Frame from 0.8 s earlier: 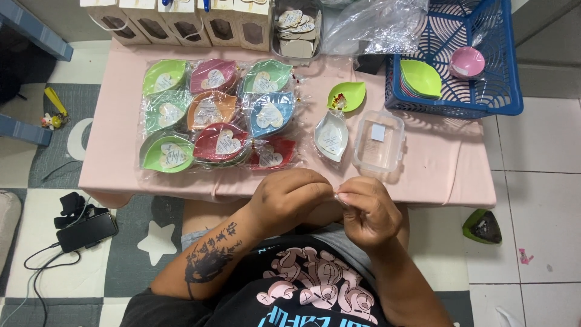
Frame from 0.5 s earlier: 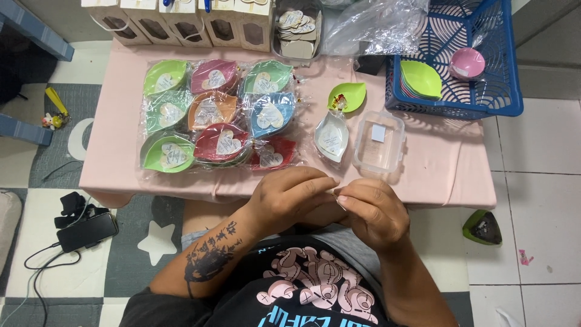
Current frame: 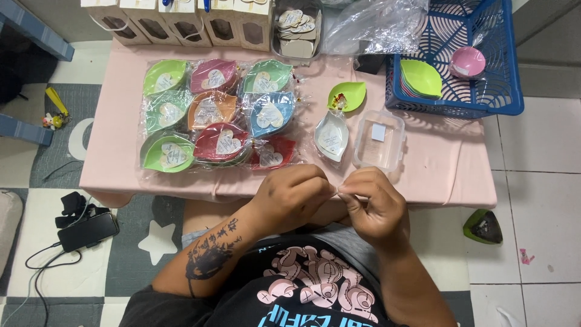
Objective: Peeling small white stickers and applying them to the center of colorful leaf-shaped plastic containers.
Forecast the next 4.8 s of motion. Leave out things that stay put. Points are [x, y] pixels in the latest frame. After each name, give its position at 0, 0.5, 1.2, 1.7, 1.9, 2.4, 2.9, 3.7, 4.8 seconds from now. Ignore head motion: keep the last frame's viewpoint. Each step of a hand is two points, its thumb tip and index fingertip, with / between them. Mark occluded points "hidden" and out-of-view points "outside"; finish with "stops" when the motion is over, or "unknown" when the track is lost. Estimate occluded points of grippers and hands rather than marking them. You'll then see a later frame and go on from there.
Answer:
wrapped lime-green leaf dish with heart label: hidden [325, 181] [341, 169] [313, 138] [310, 135] [289, 147] [285, 149] [278, 152] [282, 157]
left hand: [333, 190]/[326, 192] [316, 178]/[315, 156] [251, 155]/[254, 142] [269, 169]/[255, 137] [270, 171]/[255, 137] [271, 175]/[256, 137] [263, 174]/[262, 134] [280, 167]/[271, 122] [280, 141]/[282, 107]
right hand: [339, 189]/[339, 188] [367, 162]/[363, 164] [364, 173]/[356, 150] [332, 142]/[325, 125] [333, 138]/[327, 120] [312, 139]/[305, 126] [311, 145]/[312, 143] [295, 144]/[289, 138] [342, 119]/[345, 98]

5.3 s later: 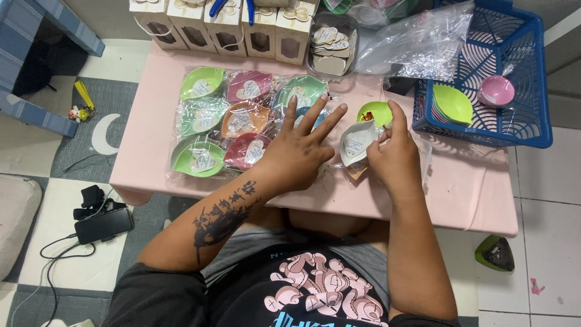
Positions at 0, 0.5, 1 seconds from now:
right hand: [378, 145]/[391, 104] [368, 148]/[380, 146] [368, 123]/[389, 106]

